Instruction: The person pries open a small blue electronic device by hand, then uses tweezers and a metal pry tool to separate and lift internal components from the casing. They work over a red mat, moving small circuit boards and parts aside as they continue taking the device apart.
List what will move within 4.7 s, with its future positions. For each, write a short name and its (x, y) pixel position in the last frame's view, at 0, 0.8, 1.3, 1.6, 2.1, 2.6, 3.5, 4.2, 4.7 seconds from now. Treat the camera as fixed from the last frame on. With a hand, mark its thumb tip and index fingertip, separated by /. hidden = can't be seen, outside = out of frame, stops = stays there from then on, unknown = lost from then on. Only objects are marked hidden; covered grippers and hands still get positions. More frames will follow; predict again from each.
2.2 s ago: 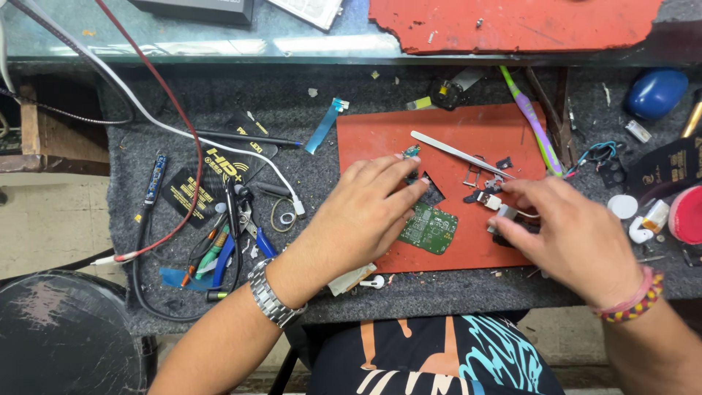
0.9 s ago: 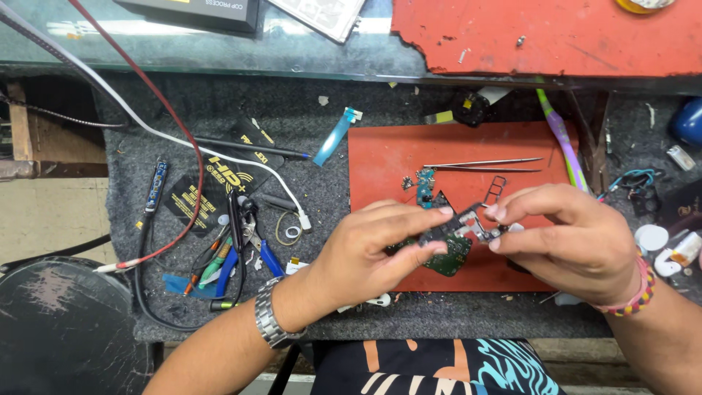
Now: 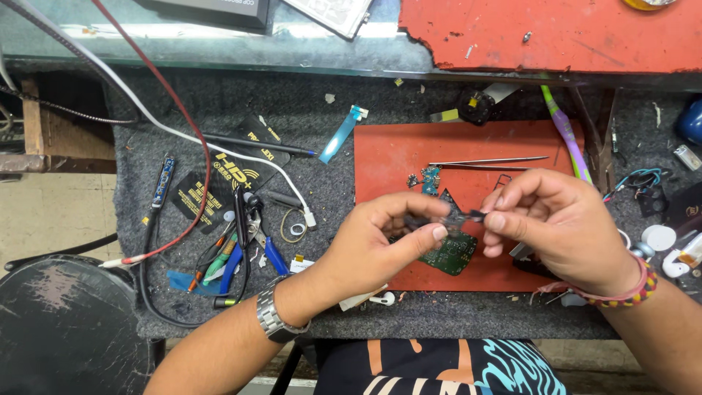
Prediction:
black plastic phone component with metal bracket: (444, 221) (420, 227) (407, 207) (409, 201) (417, 206) (432, 211) (438, 208) (448, 220) (430, 203)
metal tweezers: (487, 163) (487, 163) (488, 169) (506, 181) (590, 202) (523, 232) (510, 228) (531, 227) (545, 220)
left hand: (438, 237)/(447, 218) (436, 237)/(438, 222) (422, 213)/(425, 179) (422, 212)/(433, 176) (427, 215)/(456, 201) (436, 223)/(446, 204) (437, 224)/(452, 186) (438, 221)/(458, 209) (422, 205)/(434, 190)
right hand: (499, 219)/(504, 210) (489, 228)/(481, 219) (504, 190)/(502, 167) (509, 197)/(507, 172) (541, 209)/(566, 196) (478, 233)/(500, 236) (468, 228)/(488, 231) (484, 227)/(509, 229) (499, 214)/(518, 211)

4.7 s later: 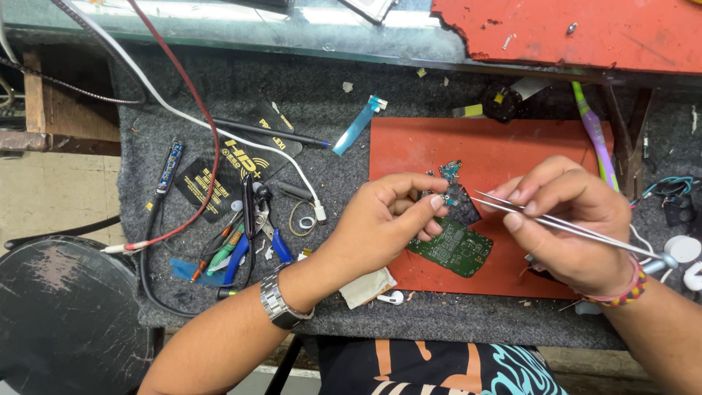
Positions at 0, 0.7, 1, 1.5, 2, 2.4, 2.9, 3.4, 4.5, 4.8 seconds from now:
black plastic phone component with metal bracket: (441, 201) (442, 197) (439, 195) (457, 215) (465, 213) (447, 191) (421, 152) (437, 168) (439, 180) (438, 180)
metal tweezers: (565, 225) (537, 233) (554, 225) (536, 235) (564, 228) (597, 223) (484, 217) (504, 197) (565, 212) (522, 216)
small blue circuit board: (450, 174) (450, 174) (450, 174) (450, 174) (450, 174) (450, 174) (449, 190) hidden (512, 151) (519, 147)
tiny dark circuit piece: (430, 177) (430, 177) (430, 177) (430, 177) (430, 177) (430, 177) (431, 176) hidden (492, 142) (492, 142)
left hand: (433, 203)/(445, 188) (436, 207)/(445, 188) (434, 206)/(447, 180) (449, 238)/(467, 187) (448, 227)/(464, 180) (434, 200)/(435, 183) (403, 163)/(406, 148) (416, 179)/(419, 167) (426, 208)/(427, 196) (425, 208)/(425, 199)
right hand: (513, 216)/(533, 214) (495, 224)/(506, 223) (508, 211)/(520, 211) (487, 223)/(489, 201) (511, 209)/(511, 189) (593, 204)/(564, 209) (452, 218)/(455, 210) (467, 190)/(496, 194) (518, 193)/(516, 196) (472, 208)/(487, 208)

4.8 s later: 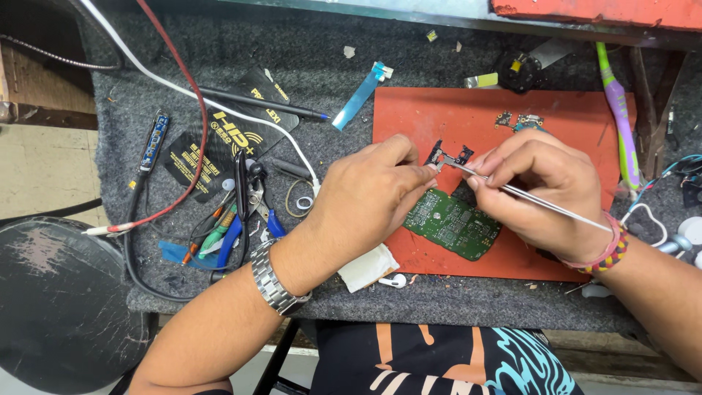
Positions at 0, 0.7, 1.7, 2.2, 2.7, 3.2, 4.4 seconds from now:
metal tweezers: (529, 196) (513, 186) (515, 186) (509, 187) (508, 183) (514, 184) (515, 179)
right hand: (477, 188)/(493, 188) (459, 177)/(480, 179) (460, 175)/(481, 177) (454, 171)/(476, 173) (457, 166)/(481, 170) stops

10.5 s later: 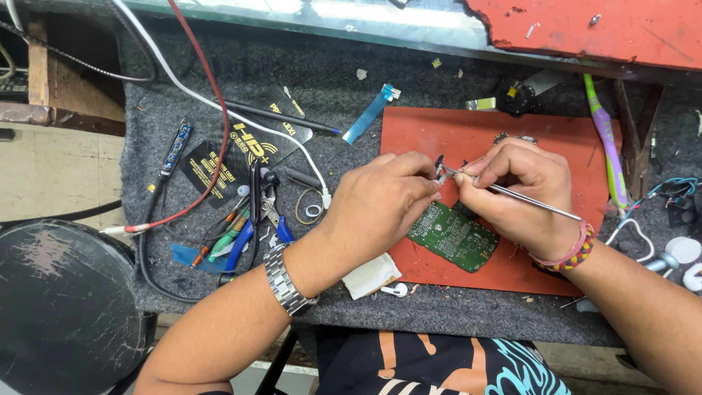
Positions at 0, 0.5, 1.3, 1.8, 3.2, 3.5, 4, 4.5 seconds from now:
metal tweezers: (512, 193) (509, 197) (514, 191) (510, 192) (519, 201) (519, 200) (496, 217) (517, 199)
left hand: (429, 201)/(436, 190) (430, 202)/(434, 193) (431, 200)/(437, 189) (432, 199)/(437, 190) (428, 199)/(429, 176) stops
right hand: (462, 179)/(484, 188) (459, 187)/(478, 193) (460, 181)/(485, 188) (460, 179)/(482, 188) (465, 192)/(489, 199) (464, 192)/(487, 198) (452, 203)/(473, 207) (459, 190)/(483, 195)

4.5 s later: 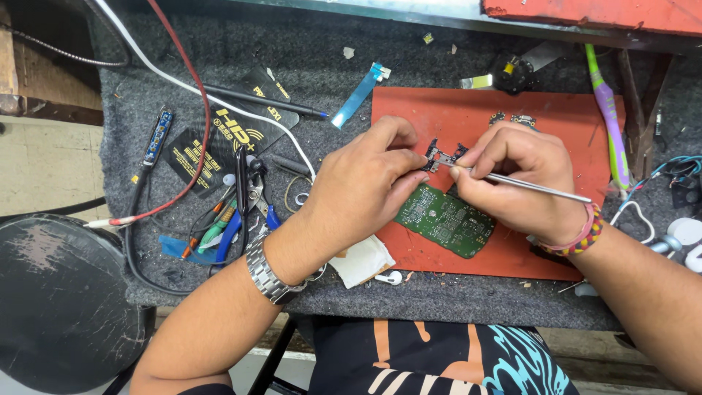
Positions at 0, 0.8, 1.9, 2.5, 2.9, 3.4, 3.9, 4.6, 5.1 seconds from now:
metal tweezers: (516, 182) (514, 173) (527, 176) (515, 182) (523, 178) (508, 189) (529, 189) (608, 166) (614, 182)
right hand: (456, 174)/(481, 179) (456, 166)/(478, 171) (465, 173)/(491, 176) (458, 169)/(484, 176) (461, 167)/(491, 174) (452, 171)/(478, 177) (467, 174)/(493, 180) (554, 148)/(583, 150) (559, 158)/(568, 157)

